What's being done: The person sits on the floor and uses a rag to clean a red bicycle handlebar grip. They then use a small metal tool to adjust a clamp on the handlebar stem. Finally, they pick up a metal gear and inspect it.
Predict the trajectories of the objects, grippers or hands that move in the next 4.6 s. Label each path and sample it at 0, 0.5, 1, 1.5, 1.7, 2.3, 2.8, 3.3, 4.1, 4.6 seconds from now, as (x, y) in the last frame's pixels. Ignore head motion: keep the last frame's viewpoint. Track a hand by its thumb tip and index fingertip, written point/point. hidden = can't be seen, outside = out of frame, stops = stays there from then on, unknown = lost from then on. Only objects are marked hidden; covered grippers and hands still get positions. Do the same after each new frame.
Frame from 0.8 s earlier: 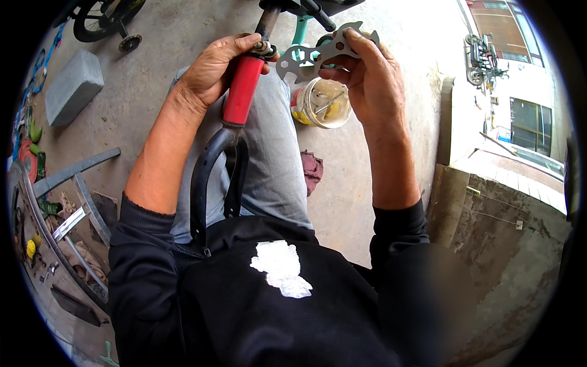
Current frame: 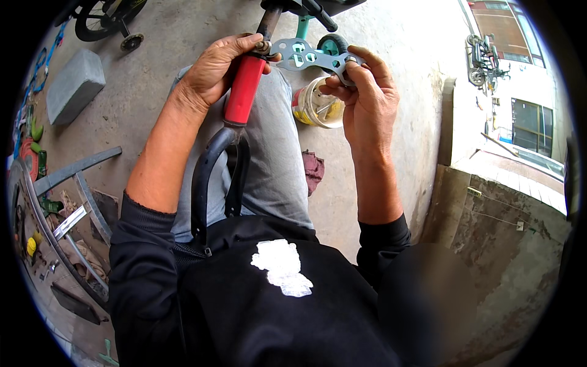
flat metal multi-hole wrench: (317, 58) (303, 59) (299, 62) (291, 69) (284, 77) (301, 72) (310, 60) (310, 43) (309, 26) (309, 39)
right hand: (354, 68)/(350, 53) (330, 74)/(332, 63) (313, 78)/(318, 70) (294, 88)/(303, 78) (281, 97)/(294, 87) (299, 94)/(304, 93) (320, 64)/(316, 66) (322, 41)/(320, 42) (317, 14)/(313, 20) (326, 36)/(323, 37)

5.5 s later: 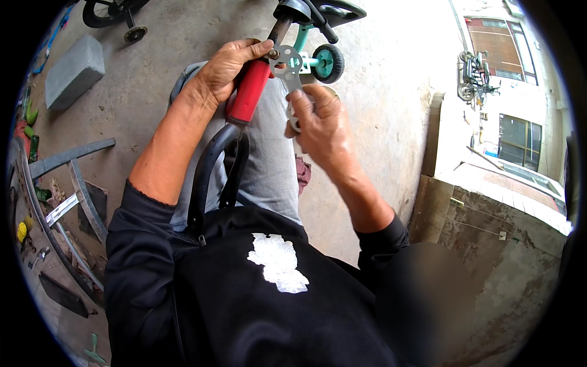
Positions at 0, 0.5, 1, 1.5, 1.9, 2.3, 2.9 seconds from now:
flat metal multi-hole wrench: (293, 84) (273, 90) (309, 146) (290, 178) (287, 181) (282, 179) (286, 173)
left hand: (267, 43)/(274, 54) (268, 40)/(272, 49) (253, 40)/(265, 52) (273, 223)/(275, 217) (264, 250)/(262, 239) (264, 250)/(255, 249) (264, 244)/(261, 241)
right hand: (292, 95)/(289, 103) (267, 102)/(269, 119) (303, 156)/(298, 161) (290, 186)/(284, 190) (286, 187)/(282, 190) (282, 187)/(278, 189) (286, 181)/(280, 182)

